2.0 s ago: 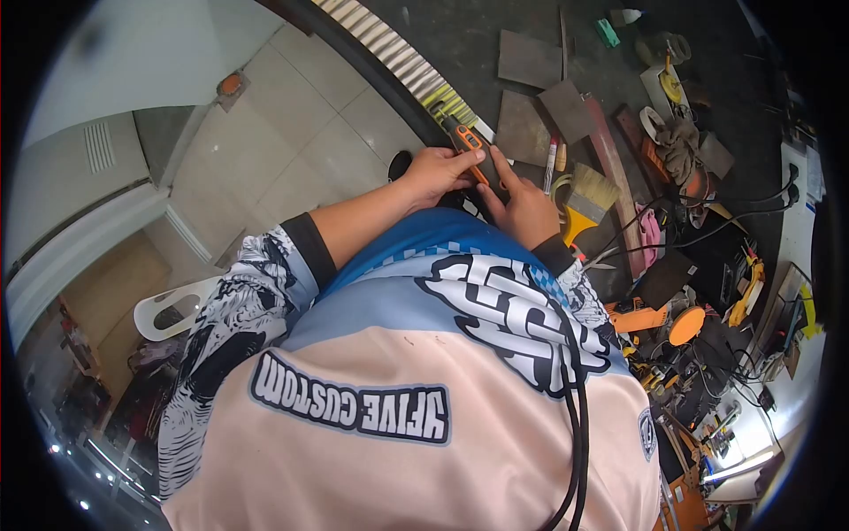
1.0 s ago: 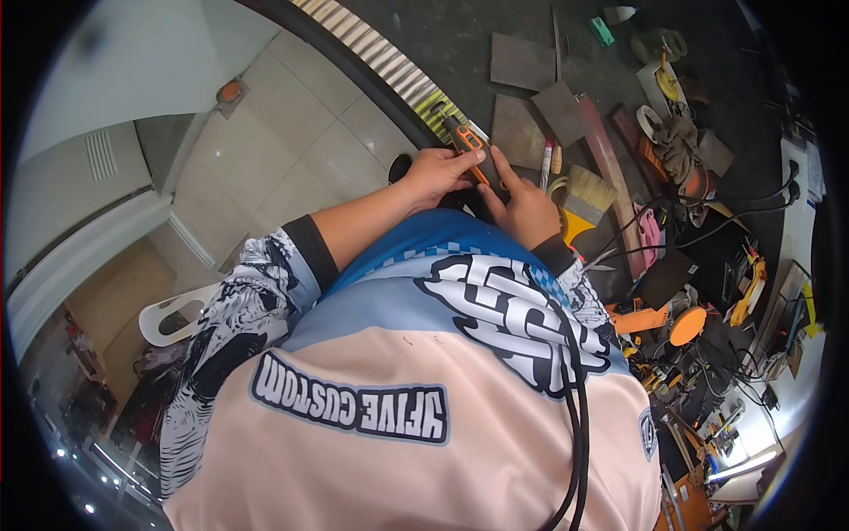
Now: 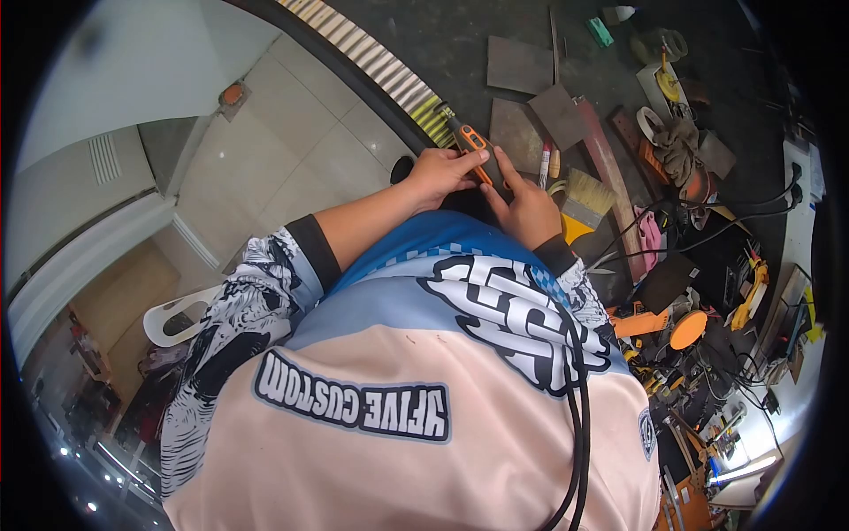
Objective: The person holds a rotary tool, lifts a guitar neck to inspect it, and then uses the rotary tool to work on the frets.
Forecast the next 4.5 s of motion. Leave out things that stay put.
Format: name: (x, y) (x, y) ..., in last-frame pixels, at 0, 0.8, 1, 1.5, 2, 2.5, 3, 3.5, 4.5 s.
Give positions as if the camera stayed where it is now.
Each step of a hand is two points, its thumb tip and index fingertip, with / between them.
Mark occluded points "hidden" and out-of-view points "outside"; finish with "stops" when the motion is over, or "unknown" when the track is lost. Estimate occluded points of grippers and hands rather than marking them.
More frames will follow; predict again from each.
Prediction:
orange and gray rotary tool: (480, 155) (487, 151) (487, 150) (490, 152) (487, 180) (466, 182) (465, 179) (465, 175) (471, 171)
left hand: (483, 151)/(483, 162) (489, 148)/(487, 159) (491, 148)/(488, 159) (493, 151)/(489, 161) (492, 183)/(489, 188) (473, 179)/(475, 184) (472, 176)/(472, 184) (473, 174)/(473, 183) (478, 170)/(476, 177)
right hand: (487, 191)/(499, 147) (492, 188)/(505, 142) (491, 187)/(504, 142) (494, 189)/(508, 144) (490, 221)/(506, 176) (470, 220)/(482, 174) (470, 217)/(481, 172) (470, 216)/(481, 170) (474, 211)/(488, 165)

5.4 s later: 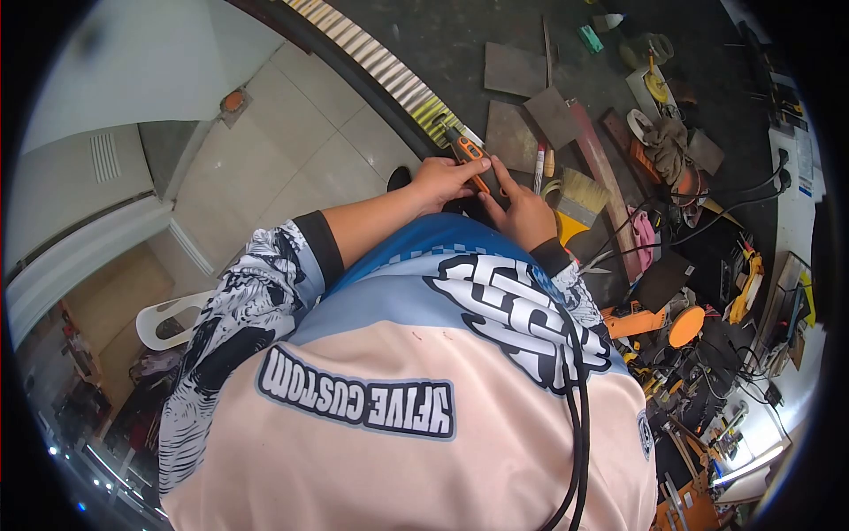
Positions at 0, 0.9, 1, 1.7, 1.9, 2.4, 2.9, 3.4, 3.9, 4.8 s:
orange and gray rotary tool: (478, 163) (483, 158) (483, 159) (487, 156) (489, 155) (493, 155) (507, 164) (481, 184) (467, 182) (472, 177)
left hand: (485, 161)/(479, 172) (492, 156)/(484, 167) (492, 157)/(484, 167) (495, 155)/(487, 166) (496, 153)/(488, 165) (500, 153)/(491, 165) (517, 166)/(508, 174) (486, 185)/(490, 186) (472, 183)/(474, 187) (477, 177)/(478, 182)
right hand: (483, 199)/(495, 155) (488, 193)/(499, 149) (489, 194)/(500, 150) (492, 191)/(504, 148) (492, 191)/(505, 147) (496, 189)/(509, 147) (508, 202)/(525, 160) (487, 220)/(497, 177) (474, 219)/(484, 177) (480, 213)/(489, 170)

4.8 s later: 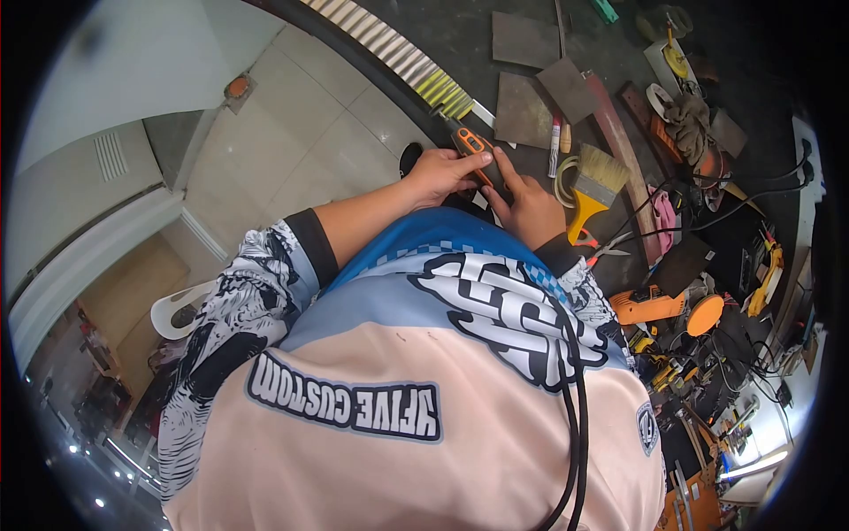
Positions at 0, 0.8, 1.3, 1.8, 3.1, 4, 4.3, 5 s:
orange and gray rotary tool: (480, 155) (490, 151) (493, 147) (499, 144) (508, 137) (510, 137) (512, 136) (488, 168)
left hand: (485, 155)/(487, 160) (494, 149)/(492, 158) (497, 146)/(495, 155) (504, 145)/(501, 152) (514, 136)/(508, 148) (518, 137)/(511, 147) (519, 135)/(512, 148) (494, 167)/(494, 173)
right hand: (489, 194)/(498, 148) (498, 188)/(507, 142) (503, 185)/(512, 139) (507, 183)/(517, 137) (514, 175)/(526, 129) (518, 175)/(530, 129) (518, 175)/(530, 129) (500, 207)/(507, 159)

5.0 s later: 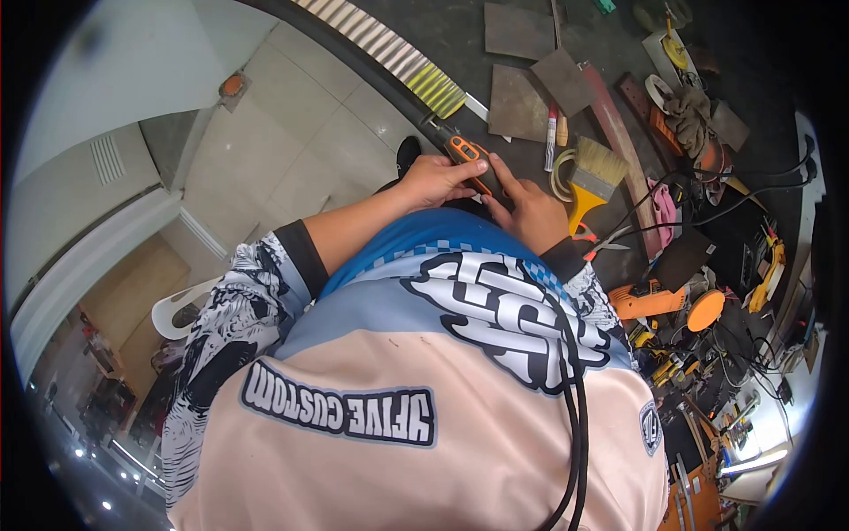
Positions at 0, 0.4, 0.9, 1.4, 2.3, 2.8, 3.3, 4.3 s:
orange and gray rotary tool: (475, 163) (477, 160) (478, 158) (480, 157) (489, 154) (493, 151) (497, 148) (501, 143)
left hand: (482, 163)/(482, 168) (485, 161)/(488, 165) (485, 158)/(487, 163) (488, 157)/(487, 162) (494, 154)/(494, 159) (500, 149)/(495, 159) (503, 148)/(497, 158) (509, 144)/(503, 153)
right hand: (488, 204)/(494, 154) (488, 201)/(496, 153) (487, 199)/(497, 151) (492, 197)/(501, 150) (496, 193)/(508, 145) (501, 190)/(512, 141) (504, 188)/(516, 140) (510, 182)/(521, 135)

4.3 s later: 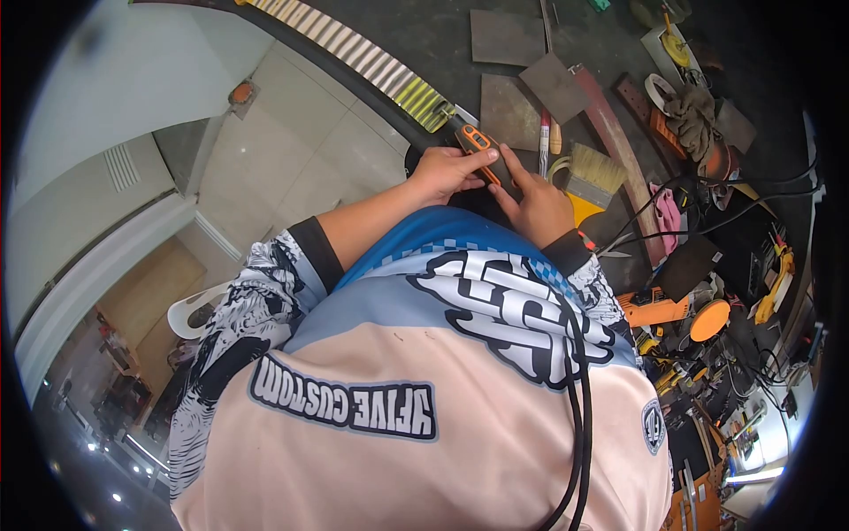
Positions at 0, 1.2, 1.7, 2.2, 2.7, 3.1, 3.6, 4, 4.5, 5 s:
orange and gray rotary tool: (486, 151) (492, 146) (493, 147) (493, 146) (478, 167) (475, 177) (476, 176) (481, 173) (485, 171) (487, 168)
left hand: (493, 152)/(490, 161) (499, 145)/(492, 157) (502, 146)/(494, 158) (501, 146)/(495, 158) (485, 168)/(482, 174) (482, 177)/(482, 182) (483, 177)/(483, 181) (488, 174)/(486, 180) (491, 170)/(487, 179) (494, 171)/(492, 177)
right hand: (495, 191)/(504, 144) (500, 185)/(511, 137) (502, 185)/(513, 137) (501, 186)/(512, 138) (490, 208)/(496, 159) (484, 217)/(492, 170) (484, 216)/(493, 170) (488, 214)/(498, 167) (491, 211)/(502, 164) (494, 210)/(504, 162)

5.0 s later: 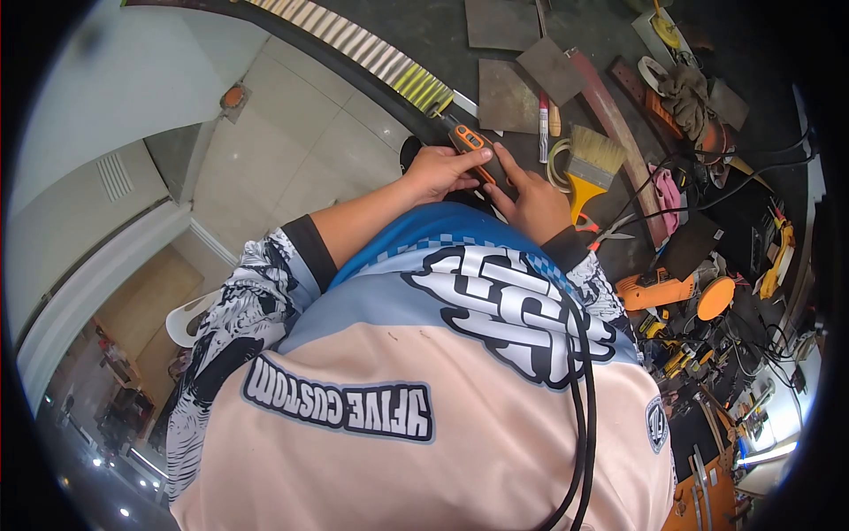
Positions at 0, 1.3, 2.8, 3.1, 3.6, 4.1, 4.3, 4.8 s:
orange and gray rotary tool: (480, 150) (489, 145) (495, 139) (496, 138) (497, 137) (498, 136) (498, 135) (514, 163)
left hand: (487, 152)/(485, 159) (495, 143)/(488, 156) (504, 137)/(494, 150) (505, 137)/(494, 150) (506, 136)/(496, 149) (506, 135)/(495, 150) (506, 135)/(495, 149) (521, 174)/(514, 171)
right hand: (489, 192)/(497, 142) (498, 184)/(506, 136) (505, 177)/(515, 128) (506, 176)/(516, 128) unknown

